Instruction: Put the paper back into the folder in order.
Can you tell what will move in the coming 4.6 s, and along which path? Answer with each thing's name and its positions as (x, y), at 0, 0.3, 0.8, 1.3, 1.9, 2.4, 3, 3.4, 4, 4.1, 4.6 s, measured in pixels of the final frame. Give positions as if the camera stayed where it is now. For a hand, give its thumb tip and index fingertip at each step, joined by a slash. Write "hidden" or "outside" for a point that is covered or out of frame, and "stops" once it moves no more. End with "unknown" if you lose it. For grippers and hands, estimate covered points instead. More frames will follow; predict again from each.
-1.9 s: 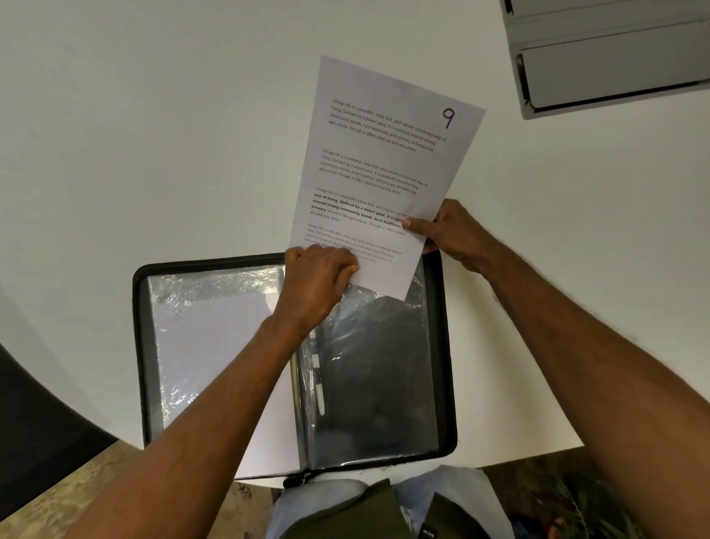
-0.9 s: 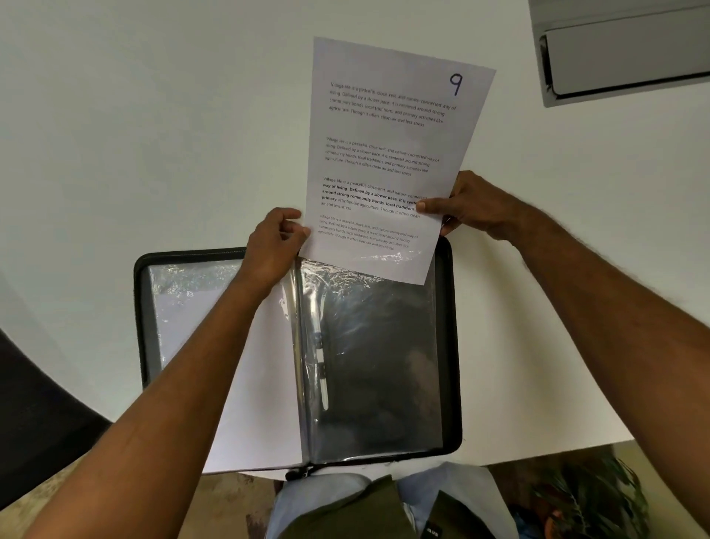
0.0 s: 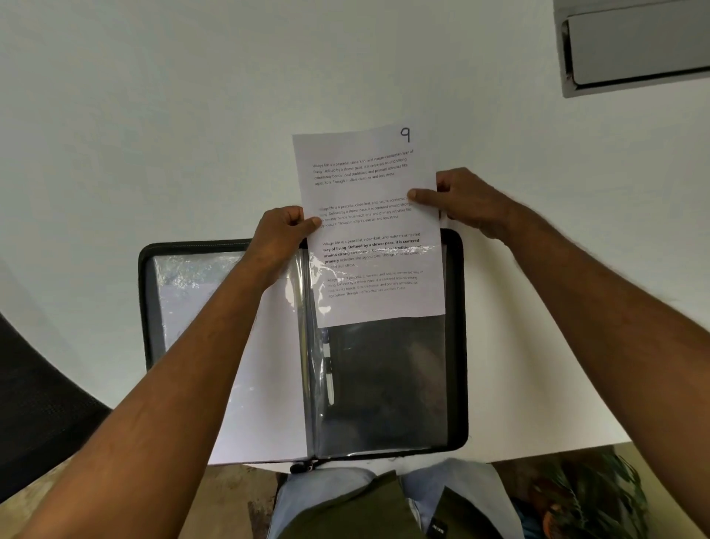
printed sheet numbered 9: (372, 228) (374, 258) (377, 282) (377, 324) (374, 365) (378, 367) (368, 381) (289, 403) (249, 389) (239, 380) (244, 363)
left hand: (318, 220)/(315, 231) (316, 217)/(314, 228) (323, 230)/(320, 235) (324, 232)/(329, 233) (338, 258)/(332, 249) (332, 325)/(319, 268) (327, 419)/(319, 385) (248, 411)/(281, 389) (180, 394)/(194, 398) (181, 396)/(191, 403) (219, 406)/(181, 380)
right hand: (413, 197)/(408, 194) (413, 235)/(409, 229) (411, 198)/(394, 181) (402, 237)/(385, 237) (393, 276)/(383, 273) (411, 295)/(436, 255) (402, 397)/(400, 400) (274, 429)/(276, 413) (215, 454)/(216, 428) (231, 450)/(228, 424) (338, 410)/(330, 380)

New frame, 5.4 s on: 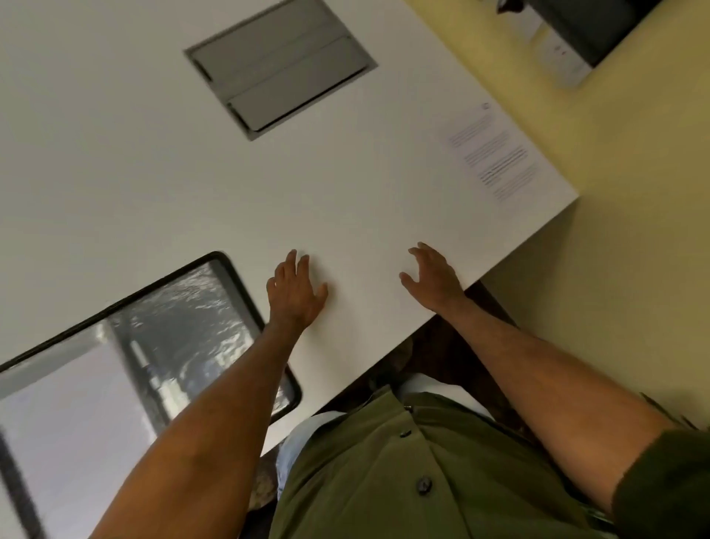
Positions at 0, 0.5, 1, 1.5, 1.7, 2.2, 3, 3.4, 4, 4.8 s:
printed sheet numbered 10: (493, 156) (493, 156) (493, 156) (493, 156) (484, 163) (482, 168) (407, 214) (312, 246) (187, 309) (222, 260)
left hand: (330, 285)/(309, 259) (438, 232)/(416, 208) (480, 192)/(459, 172) (486, 186)/(462, 165) (491, 177)/(462, 159) (475, 194)/(460, 171) (381, 225)/(382, 222) (261, 278)/(270, 273) (116, 364)/(124, 352) (129, 321)/(139, 308)
right hand: (407, 273)/(418, 250) (504, 216)/(520, 196) (520, 175)/(548, 154) (499, 188)/(539, 161) (497, 191)/(537, 161) (512, 163)/(518, 158) (449, 219)/(449, 214) (339, 264)/(341, 258) (182, 317)/(190, 302) (212, 271)/(218, 259)

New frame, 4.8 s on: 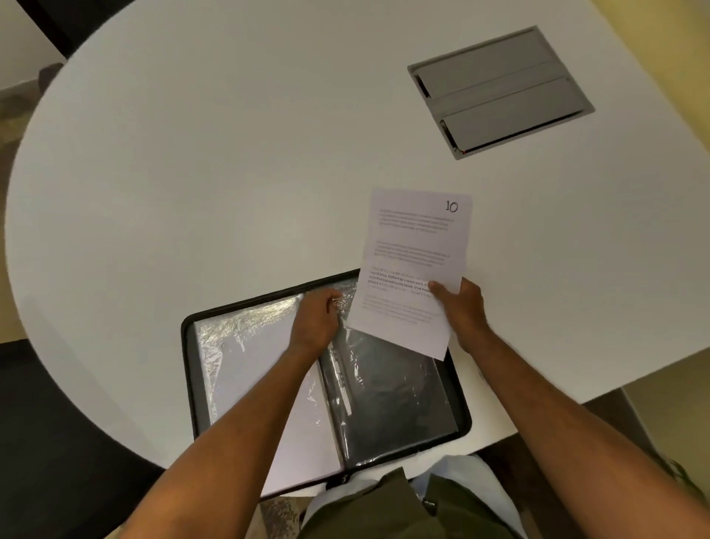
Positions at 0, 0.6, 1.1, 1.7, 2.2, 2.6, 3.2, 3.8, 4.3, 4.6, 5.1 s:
printed sheet numbered 10: (412, 269) (433, 229) (427, 220) (422, 211) (417, 197) (403, 187) (360, 208) (359, 220) stops
left hand: (331, 306)/(339, 295) (335, 310)/(339, 304) (342, 310)/(347, 282) (336, 298)/(340, 290) (341, 287)/(339, 287) (339, 287)/(342, 292) (335, 283)/(339, 291) (338, 281)/(341, 284) (327, 284)/(328, 285) (310, 276)/(305, 264) (313, 274)/(314, 276)
right hand: (433, 281)/(436, 271) (435, 253)/(441, 246) (430, 239)/(436, 237) (427, 233)/(433, 233) (423, 224)/(429, 226) (406, 221)/(410, 216) (372, 238)/(374, 229) (382, 248)/(379, 235) (386, 244)/(381, 233) stops

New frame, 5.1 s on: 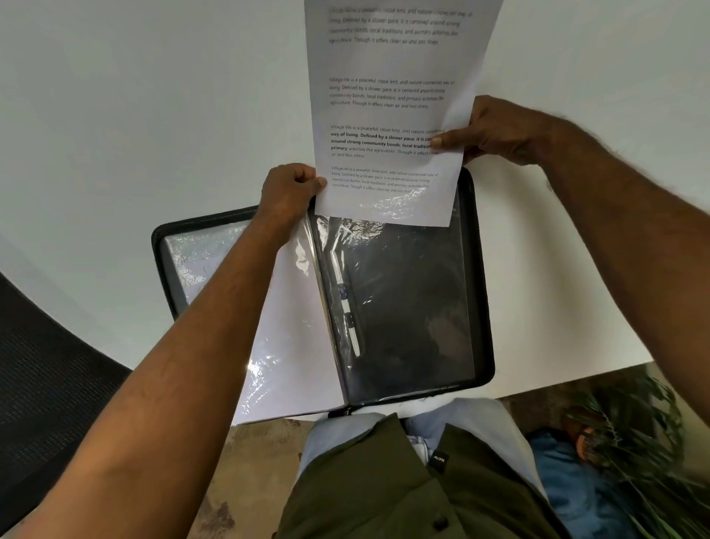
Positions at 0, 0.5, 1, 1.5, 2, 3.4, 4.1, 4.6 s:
printed sheet numbered 10: (394, 107) (378, 163) (384, 202) (389, 226) (390, 240) (398, 305) stops
left hand: (320, 182)/(322, 186) (320, 182)/(318, 192) (322, 184)/(316, 195) (323, 189)/(318, 193) (309, 185)/(315, 164) (341, 240)/(323, 206) (263, 349)/(204, 337) (224, 364)/(205, 363)
right hand: (434, 146)/(422, 127) (423, 178)/(415, 164) (419, 174)/(415, 168) (413, 168)/(410, 160) (409, 152)/(402, 137) (435, 212)/(429, 200) (418, 346)/(428, 297) (419, 382)/(432, 334)

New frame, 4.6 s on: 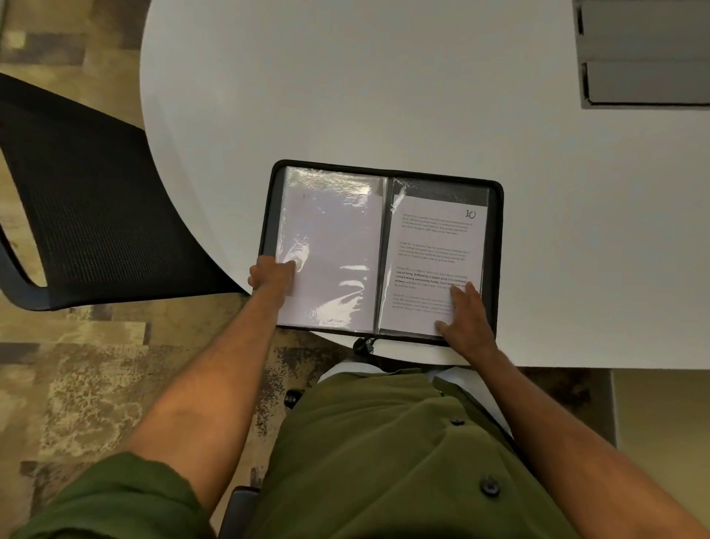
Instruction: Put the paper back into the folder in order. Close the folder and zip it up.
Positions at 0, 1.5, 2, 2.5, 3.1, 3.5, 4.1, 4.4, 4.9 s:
navy zip folder with plastic sleeves: (380, 255) (380, 255) (380, 255) (375, 253) (382, 255) (417, 263) (449, 253) (440, 259) (436, 258)
left hand: (292, 265)/(273, 266) (462, 298)/(461, 294) (331, 278)/(326, 271) (279, 279)/(259, 271) (271, 249)/(279, 255) (402, 245)/(401, 240) (398, 272)/(399, 275) (387, 280)/(379, 277) (402, 272)/(389, 276)
right hand: (437, 325)/(455, 291) (472, 313)/(478, 288) (472, 328)/(479, 294) (456, 333)/(472, 296) (447, 297)/(459, 285) (457, 238)/(436, 243) (512, 283)/(514, 271) (496, 301)/(502, 291) (502, 307)/(498, 292)

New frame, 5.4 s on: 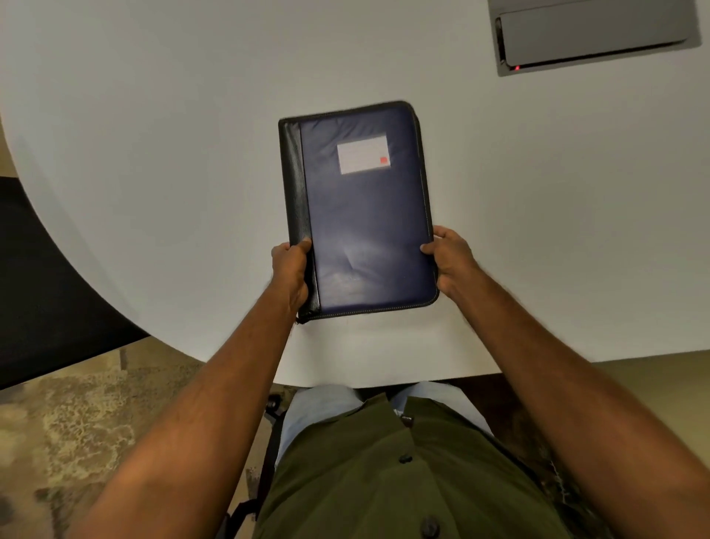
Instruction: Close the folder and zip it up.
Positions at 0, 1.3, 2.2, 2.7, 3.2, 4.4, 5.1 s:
navy zip folder with plastic sleeves: (358, 209) (335, 168) (337, 186) (338, 185) (337, 184) (340, 165) (340, 163)
left hand: (311, 244)/(306, 246) (285, 271)/(288, 271) (289, 280)/(288, 282) (290, 282)/(290, 283) (286, 279)/(285, 280) (315, 199)/(287, 188) (312, 201)/(285, 189)
right hand: (424, 255)/(426, 233) (362, 260)/(364, 241) (290, 285)/(294, 287) (300, 281)/(302, 291) (338, 270)/(341, 281) (421, 255)/(420, 257) (418, 168)/(421, 171)

